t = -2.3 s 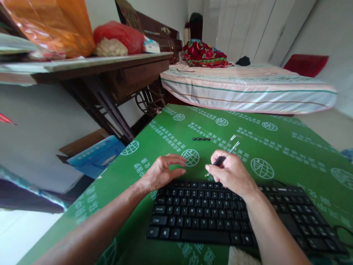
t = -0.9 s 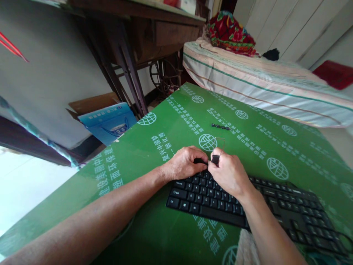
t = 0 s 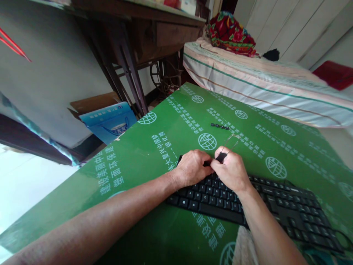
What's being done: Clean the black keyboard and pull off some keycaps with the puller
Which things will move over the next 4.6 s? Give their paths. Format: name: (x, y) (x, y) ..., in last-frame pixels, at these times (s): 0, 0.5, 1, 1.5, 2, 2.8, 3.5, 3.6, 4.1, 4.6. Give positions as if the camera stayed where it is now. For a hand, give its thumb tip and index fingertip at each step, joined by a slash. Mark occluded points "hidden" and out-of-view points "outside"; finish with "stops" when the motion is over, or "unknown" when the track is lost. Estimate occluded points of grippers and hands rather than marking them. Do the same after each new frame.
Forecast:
keycap puller with black handle and wire loops: (222, 157) (226, 157) (228, 155) (228, 155) (229, 153) (242, 149) (257, 144) (260, 144) (269, 142) (279, 141)
black keycap: hidden hidden hidden hidden (213, 167) (208, 154) (204, 148) (205, 147) (206, 138) (226, 132)
left hand: (211, 168)/(211, 170) (212, 167)/(213, 170) (215, 169)/(215, 168) (214, 169)/(214, 169) (213, 171)/(214, 167) (209, 155)/(211, 153) (205, 149)/(206, 147) (205, 147)/(205, 146) (207, 137)/(208, 138) (228, 132)/(226, 132)
right hand: (214, 161)/(217, 162) (216, 161)/(221, 163) (217, 159)/(222, 161) (214, 159)/(220, 162) (213, 157)/(221, 161) (224, 146)/(231, 150) (240, 141)/(245, 146) (242, 140)/(247, 145) (252, 137)/(256, 142) (264, 134)/(266, 141)

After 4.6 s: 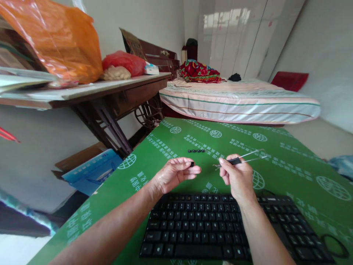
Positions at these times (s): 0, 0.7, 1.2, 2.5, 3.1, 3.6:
black keycap: (192, 164) (207, 148) (207, 149) hidden hidden (208, 150)
left hand: (192, 164)/(193, 163) (207, 148)/(208, 147) (207, 152)/(207, 150) unknown

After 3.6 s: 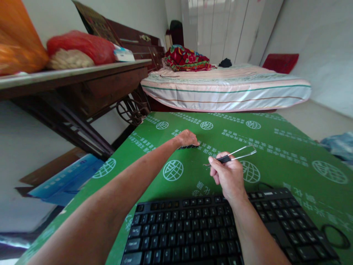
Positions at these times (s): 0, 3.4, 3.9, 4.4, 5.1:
keycap puller with black handle and wire loops: (224, 159) (196, 190) (190, 195) (194, 193) (196, 200)
black keycap: (197, 146) (195, 153) stops
right hand: (210, 157)/(216, 162) (185, 202)/(191, 201) (185, 204)/(188, 206) (187, 203)/(190, 205) (186, 205)/(190, 215)

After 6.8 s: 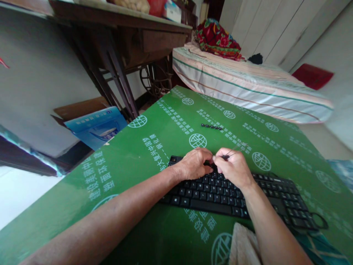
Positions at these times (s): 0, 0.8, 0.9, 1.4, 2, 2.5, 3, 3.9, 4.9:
keycap puller with black handle and wire loops: (224, 158) (224, 157) (223, 157) (225, 158) (223, 157) (226, 157) (229, 156) (246, 149) (271, 144)
black keycap: hidden hidden hidden hidden hidden hidden hidden (215, 158) (231, 130)
left hand: (210, 170)/(214, 168) (210, 169)/(213, 168) (210, 169)/(212, 168) (210, 169)/(214, 167) (210, 169)/(213, 168) (211, 169)/(214, 167) (213, 167)/(211, 168) (215, 157)/(213, 158) (228, 131)/(230, 133)
right hand: (214, 158)/(217, 165) (213, 162)/(215, 164) (213, 162)/(215, 163) (216, 162)/(220, 163) (215, 161)/(217, 162) (217, 162)/(220, 162) (219, 162)/(222, 160) (230, 148)/(238, 151) (257, 138)/(260, 143)

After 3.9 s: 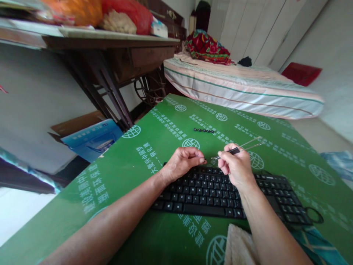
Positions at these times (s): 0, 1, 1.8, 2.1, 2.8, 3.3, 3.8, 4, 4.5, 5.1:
keycap puller with black handle and wire loops: (233, 151) (258, 143) (254, 144) (254, 144) (255, 145) (256, 144) (225, 129) (223, 130) (222, 130) hidden
black keycap: (205, 162) (222, 133) (218, 129) (217, 130) (215, 130) (215, 130) (220, 130) (219, 130) stops
left hand: (205, 161)/(204, 162) (220, 134)/(222, 136) (216, 130)/(217, 131) (215, 130)/(216, 132) (219, 123)/(217, 125) (187, 140)/(186, 144) (181, 140)/(181, 144) stops
right hand: (218, 151)/(226, 153) (244, 139)/(248, 144) (241, 141)/(246, 146) (241, 141)/(245, 145) (241, 140)/(245, 145) (243, 135)/(241, 146) (217, 134)/(217, 128) (216, 135)/(215, 130) (215, 134)/(213, 130) (216, 135)/(213, 133)

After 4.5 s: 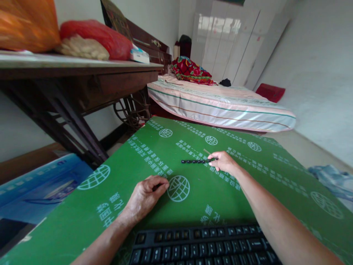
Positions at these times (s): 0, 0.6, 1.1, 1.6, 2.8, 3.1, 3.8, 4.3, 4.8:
keycap puller with black handle and wire loops: (217, 158) hidden hidden hidden (236, 169) (265, 202) (256, 245) outside outside
left hand: (168, 184)/(169, 188) (168, 185)/(169, 189) (168, 185)/(169, 189) (168, 185)/(169, 189) (167, 186)/(169, 189) (168, 186)/(168, 190) outside/(188, 262) outside outside
right hand: (209, 164)/(207, 159) (210, 165)/(207, 164) (211, 166)/(207, 165) (211, 166)/(206, 164) (224, 164)/(222, 176) (267, 183)/(251, 198) (244, 250)/(233, 238) outside outside

